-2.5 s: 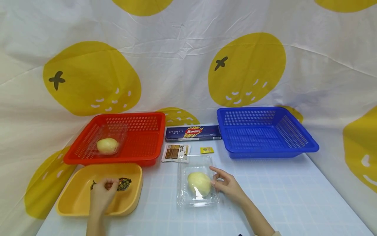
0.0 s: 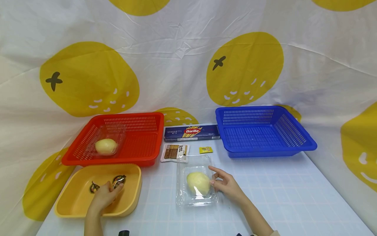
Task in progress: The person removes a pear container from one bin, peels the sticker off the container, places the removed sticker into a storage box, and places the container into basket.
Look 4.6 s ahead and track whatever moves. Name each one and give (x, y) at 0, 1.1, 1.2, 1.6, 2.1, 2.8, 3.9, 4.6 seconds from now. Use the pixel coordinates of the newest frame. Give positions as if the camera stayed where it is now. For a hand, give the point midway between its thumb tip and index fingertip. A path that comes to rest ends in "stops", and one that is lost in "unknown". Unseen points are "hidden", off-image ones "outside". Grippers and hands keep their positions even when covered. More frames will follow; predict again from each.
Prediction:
clear plastic container with pear: (196, 182) (196, 182) (196, 182) (196, 182) (197, 181) (197, 179) (179, 156) (160, 132)
left hand: (115, 186) (157, 174) (164, 176) (179, 179) (181, 179) (180, 178) (162, 155) (141, 131)
right hand: (209, 177) (209, 177) (209, 177) (209, 177) (210, 177) (210, 175) (194, 149) (174, 126)

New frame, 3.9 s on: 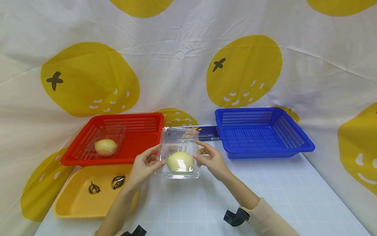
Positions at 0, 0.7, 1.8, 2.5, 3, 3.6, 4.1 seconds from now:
clear plastic container with pear: (180, 156) (161, 132) (141, 128) (139, 134) (138, 133) (137, 137) (137, 138)
left hand: (162, 155) (141, 131) (120, 129) (121, 136) stops
right hand: (194, 150) (174, 126) (151, 126) (147, 133) (145, 131) (143, 136) (141, 138)

